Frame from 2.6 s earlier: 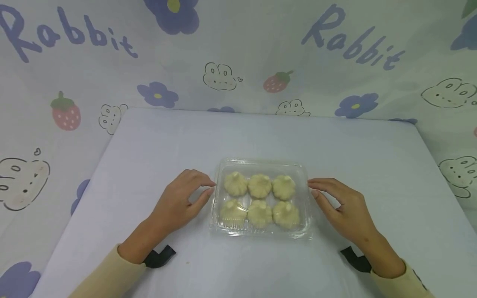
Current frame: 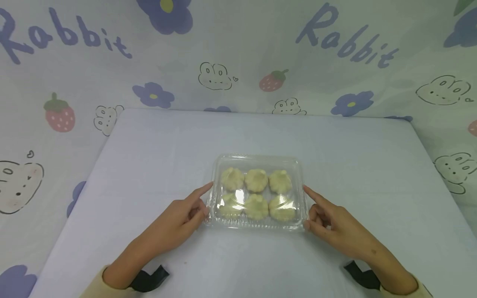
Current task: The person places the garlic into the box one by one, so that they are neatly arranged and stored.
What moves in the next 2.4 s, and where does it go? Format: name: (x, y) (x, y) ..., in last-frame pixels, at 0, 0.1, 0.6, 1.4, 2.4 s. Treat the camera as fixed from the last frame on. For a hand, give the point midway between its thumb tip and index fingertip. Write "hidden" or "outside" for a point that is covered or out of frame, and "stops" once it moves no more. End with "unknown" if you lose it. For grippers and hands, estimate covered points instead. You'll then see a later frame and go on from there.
clear plastic clamshell box of garlic: (257, 192) (257, 191) (257, 179) (259, 167) hidden
left hand: (206, 199) (206, 197) (208, 185) (208, 173) unknown
right hand: (300, 207) (300, 205) (301, 192) (302, 181) unknown

